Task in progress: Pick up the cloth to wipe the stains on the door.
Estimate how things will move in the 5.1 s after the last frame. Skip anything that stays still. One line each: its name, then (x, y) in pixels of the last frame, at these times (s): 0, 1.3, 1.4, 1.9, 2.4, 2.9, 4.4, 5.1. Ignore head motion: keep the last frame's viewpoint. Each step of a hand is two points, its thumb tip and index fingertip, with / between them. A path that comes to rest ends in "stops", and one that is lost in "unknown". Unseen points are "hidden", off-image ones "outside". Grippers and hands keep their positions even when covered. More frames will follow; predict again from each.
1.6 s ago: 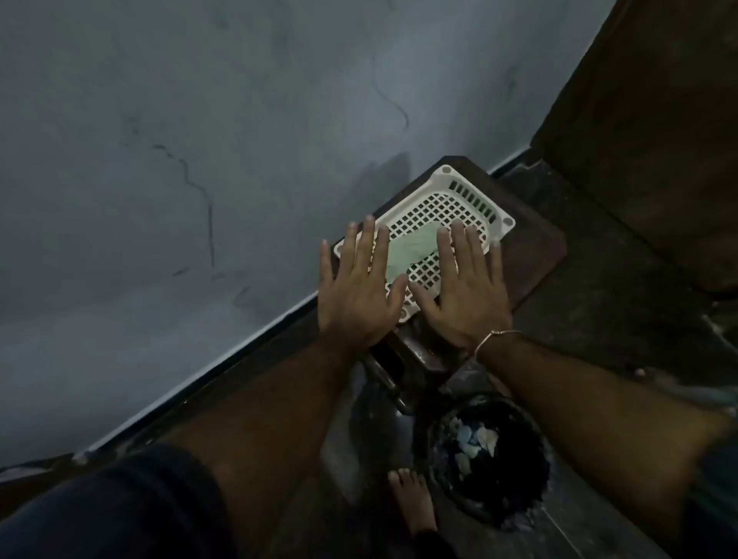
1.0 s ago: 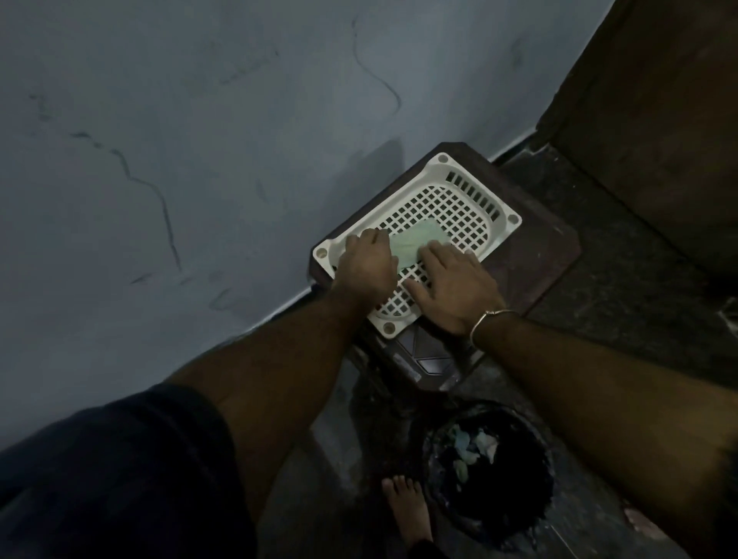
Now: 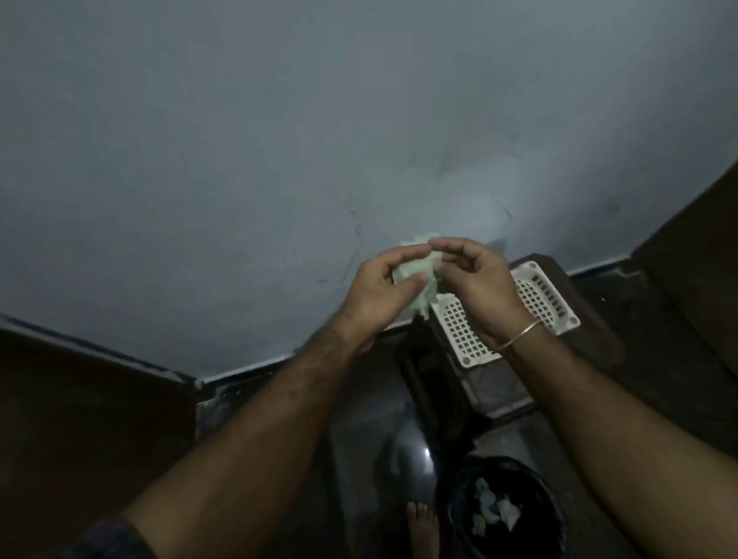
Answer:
small light green cloth: (417, 274) hidden hidden outside outside outside hidden outside

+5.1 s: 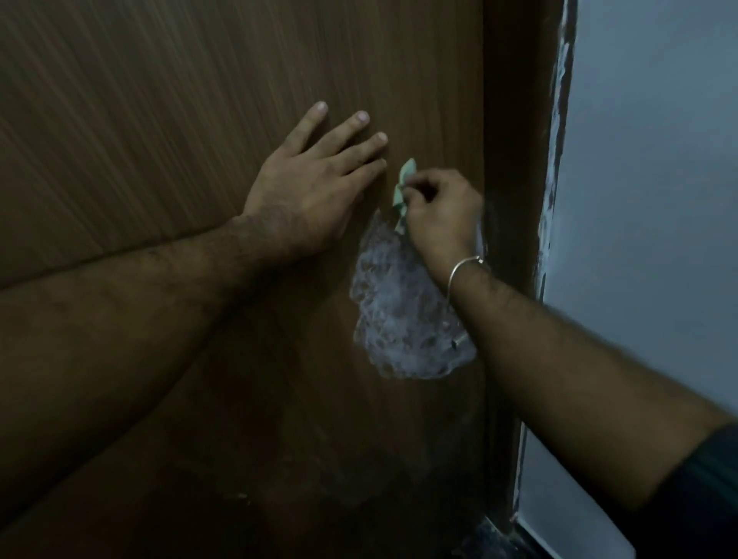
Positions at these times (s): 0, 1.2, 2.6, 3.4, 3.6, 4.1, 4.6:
small light green cloth: (405, 191) (362, 232) (356, 256) (363, 294) (354, 309) (358, 325) (362, 325)
left hand: (363, 191)/(381, 150) (350, 241)/(352, 192) (338, 308)/(334, 263) (342, 334)/(338, 291) stops
right hand: (410, 186)/(404, 179) (376, 244)/(364, 241) (371, 262)/(360, 261) (373, 287)/(367, 280) (364, 318)/(354, 309) (366, 331)/(359, 324) (370, 333)/(361, 325)

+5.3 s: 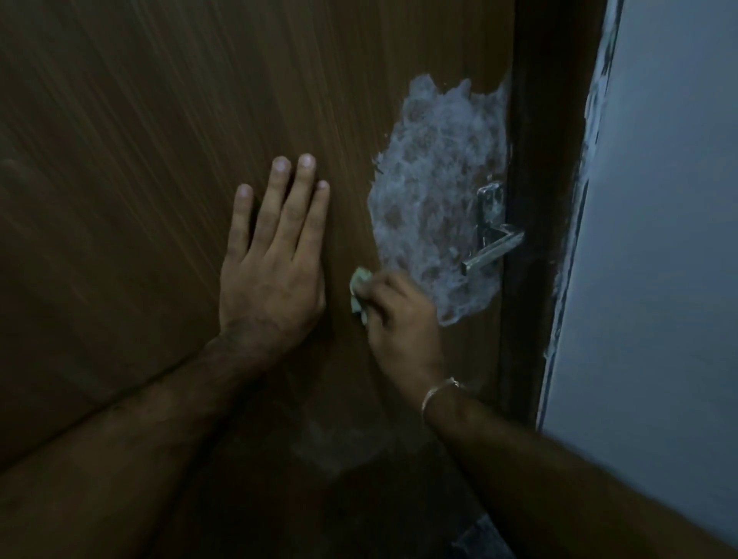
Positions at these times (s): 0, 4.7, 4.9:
small light green cloth: (360, 292) (396, 305) (398, 301)
left hand: (313, 238)/(312, 173) (369, 298)/(351, 241) (367, 304)/(354, 243)
right hand: (373, 302)/(360, 291) (414, 316)/(406, 300) (413, 315)/(401, 297)

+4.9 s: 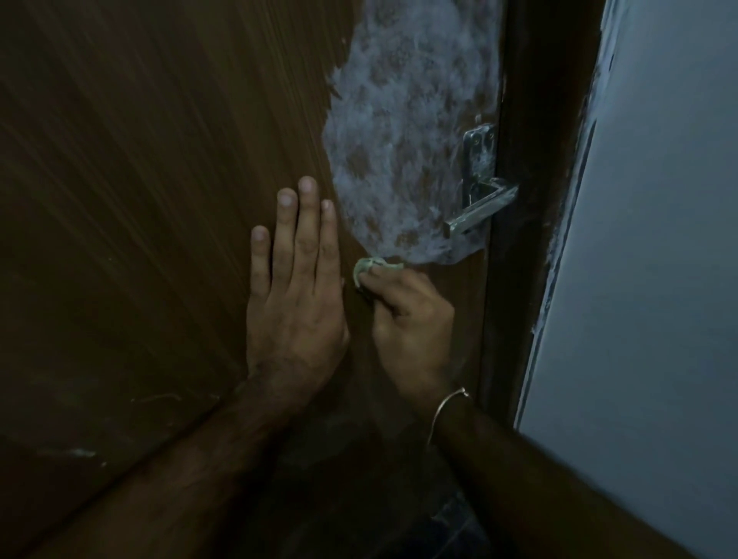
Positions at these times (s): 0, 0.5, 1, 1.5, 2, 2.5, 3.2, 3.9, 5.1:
small light green cloth: (369, 270) (366, 270) (343, 192) (321, 76) (328, 117) (435, 136) (433, 159) (422, 185) (444, 206)
left hand: (332, 274)/(310, 194) (339, 273)/(305, 205) (347, 280)/(309, 199) (326, 262)/(288, 165) (318, 175)/(324, 147) (430, 142)/(395, 124) (446, 138)/(404, 122) (402, 99)/(385, 121) (467, 176)/(411, 168)
right hand: (387, 286)/(373, 265) (353, 321)/(348, 275) (339, 270)/(329, 209) (322, 173)/(315, 100) (352, 146)/(334, 109) (481, 98)/(470, 86) (459, 159)/(434, 167) (442, 137)/(441, 140) (492, 158)/(486, 159)

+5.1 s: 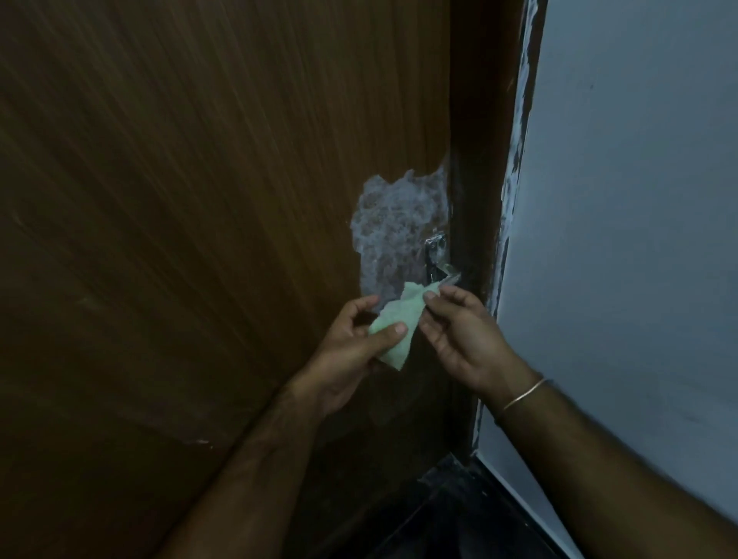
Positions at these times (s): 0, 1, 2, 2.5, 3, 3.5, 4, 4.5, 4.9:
small light green cloth: (399, 322) (429, 181) (431, 172) (446, 180) (440, 182) (351, 182) (370, 206) (362, 205) (368, 228)
left hand: (403, 326)/(383, 293) (363, 218)/(362, 196) (341, 240)/(338, 173) (332, 238)/(337, 170) (332, 237)/(337, 172) (334, 245)/(331, 180) (340, 255)/(333, 198) (338, 259)/(334, 203) (342, 276)/(339, 222)
right hand: (425, 296)/(429, 282) (421, 181)/(427, 170) (430, 180)/(428, 165) (444, 191)/(447, 175) (440, 197)/(436, 183) (368, 209)/(355, 196) (384, 225)/(376, 210) (371, 230)/(365, 218) (378, 246)/(368, 238)

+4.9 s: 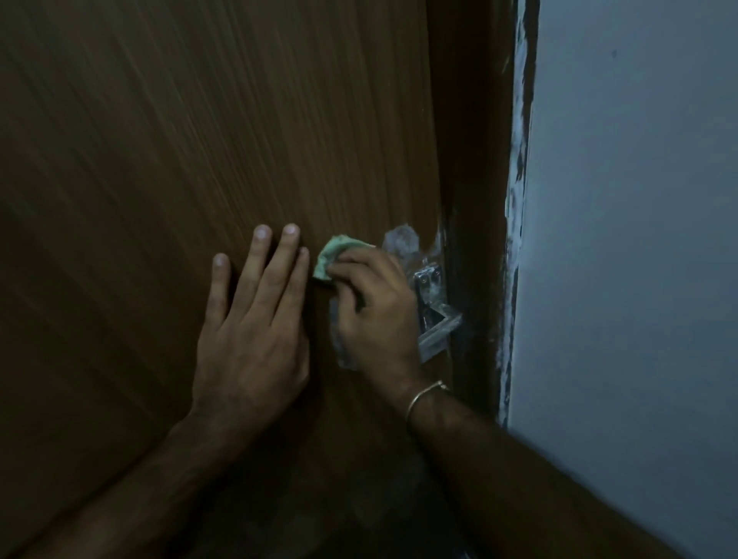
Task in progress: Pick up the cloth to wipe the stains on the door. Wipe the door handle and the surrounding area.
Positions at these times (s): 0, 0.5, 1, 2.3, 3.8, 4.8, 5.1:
small light green cloth: (336, 254) (371, 238) (392, 230) (337, 306) (414, 456) (429, 445) (413, 440)
left hand: (300, 317)/(295, 244) (299, 331)/(295, 253) (298, 332)/(295, 255) (304, 339)/(310, 279) (394, 450)/(388, 422) (415, 450)/(416, 440) (417, 454)/(413, 418)
right hand: (349, 277)/(336, 266) (357, 281)/(362, 242) (379, 265)/(388, 225) (350, 312)/(342, 303) (431, 439)/(433, 414) (433, 415)/(432, 412) (418, 460)/(425, 410)

